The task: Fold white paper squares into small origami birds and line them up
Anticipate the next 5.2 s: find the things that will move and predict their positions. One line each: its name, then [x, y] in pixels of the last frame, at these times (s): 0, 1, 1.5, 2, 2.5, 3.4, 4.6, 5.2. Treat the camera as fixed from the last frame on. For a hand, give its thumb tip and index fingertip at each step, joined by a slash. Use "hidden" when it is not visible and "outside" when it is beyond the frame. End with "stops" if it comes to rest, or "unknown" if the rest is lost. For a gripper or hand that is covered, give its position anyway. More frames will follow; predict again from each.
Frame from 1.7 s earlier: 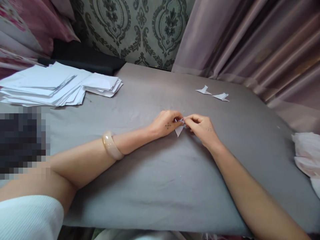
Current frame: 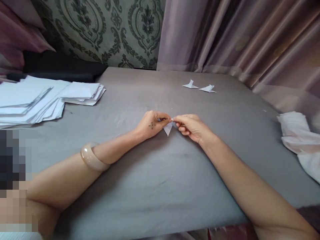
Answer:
white origami bird: [169, 127] [168, 128] [164, 120] [167, 117] [166, 119] [166, 125] stops
left hand: [171, 120]/[171, 123] [169, 119]/[169, 121] [151, 110]/[158, 105] [160, 117]/[160, 116] [161, 121]/[159, 122] [165, 121]/[166, 121] stops
right hand: [173, 120]/[177, 123] [175, 121]/[172, 122] [169, 128]/[171, 127] [179, 120]/[177, 120] [170, 119]/[169, 121] [170, 122]/[169, 121] [165, 116]/[170, 122] [166, 119]/[172, 122]

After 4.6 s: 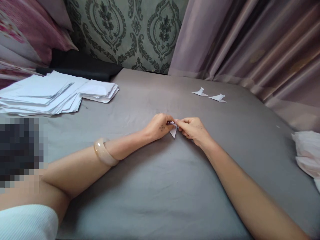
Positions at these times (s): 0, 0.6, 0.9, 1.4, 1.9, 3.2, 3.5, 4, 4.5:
white origami bird: [174, 130] [173, 130] [174, 130] [174, 131] [174, 130] [166, 120] [165, 119] [170, 97] [186, 93]
left hand: [172, 125]/[175, 127] [173, 126]/[176, 126] [174, 126]/[176, 126] [174, 125]/[175, 128] [175, 125]/[176, 128] [166, 118]/[165, 110] [162, 119]/[160, 119] [168, 95]/[166, 97] [185, 92]/[181, 93]
right hand: [174, 121]/[178, 128] [175, 124]/[180, 128] [176, 126]/[180, 128] [176, 124]/[179, 127] [178, 125]/[183, 127] [183, 119]/[183, 121] [183, 120]/[183, 122] [181, 121]/[181, 124] [180, 123]/[179, 124]

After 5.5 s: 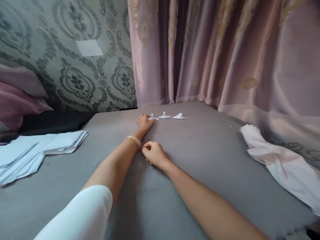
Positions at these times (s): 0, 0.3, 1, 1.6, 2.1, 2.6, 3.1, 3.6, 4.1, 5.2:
left hand: [154, 119]/[150, 118] [137, 127]/[136, 127] [61, 140]/[65, 137] [53, 135]/[57, 131] [70, 138]/[64, 134] [77, 141]/[65, 136] [75, 141]/[61, 136] [62, 137]/[60, 138] [76, 142]/[63, 135] [79, 141]/[66, 138]

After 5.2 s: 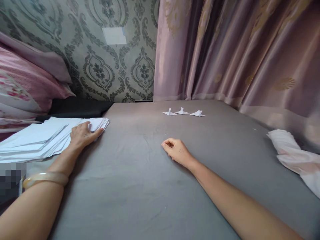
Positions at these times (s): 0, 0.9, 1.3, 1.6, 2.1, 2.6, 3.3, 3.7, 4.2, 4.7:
white paper square: [95, 123] [95, 123] [95, 123] [95, 123] [95, 123] [95, 123] [90, 120] [89, 120] [106, 109] [158, 145]
left hand: [102, 128]/[90, 124] [99, 127]/[90, 125] [93, 123]/[91, 125] [92, 125]/[93, 126] [87, 123]/[90, 127] [97, 124]/[89, 123] [93, 121]/[89, 124] [90, 125]/[90, 125] [95, 108]/[101, 111] [152, 146]/[155, 145]
right hand: [164, 145]/[162, 147] [163, 145]/[162, 147] [163, 145]/[162, 148] [162, 145]/[162, 148] [162, 145]/[163, 147] [161, 144]/[163, 146] [161, 144]/[163, 146] [162, 144]/[163, 146] [163, 142]/[162, 144] [170, 150]/[160, 148]

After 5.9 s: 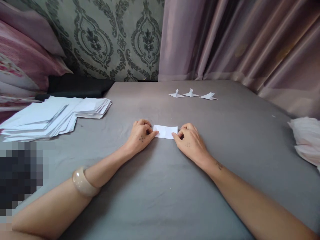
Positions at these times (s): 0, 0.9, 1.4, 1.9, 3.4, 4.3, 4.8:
left hand: [157, 132]/[152, 137] [157, 138]/[162, 139] [150, 144]/[149, 149] [164, 139]/[160, 135] [162, 134]/[162, 137] [162, 133]/[160, 132] [165, 141]/[164, 140]
right hand: [174, 134]/[179, 140] [176, 137]/[165, 136] [180, 140]/[174, 145] [183, 136]/[178, 141] [171, 135]/[174, 142] [174, 134]/[177, 139] [176, 134]/[169, 133]

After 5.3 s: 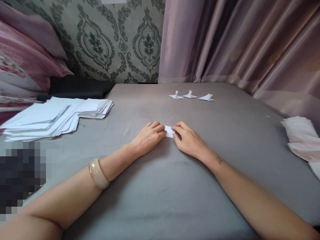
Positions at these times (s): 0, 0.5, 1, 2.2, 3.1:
left hand: [165, 136]/[165, 135] [166, 139]/[168, 132] [167, 138]/[167, 133] [166, 132]/[166, 132] [166, 129]/[166, 129]

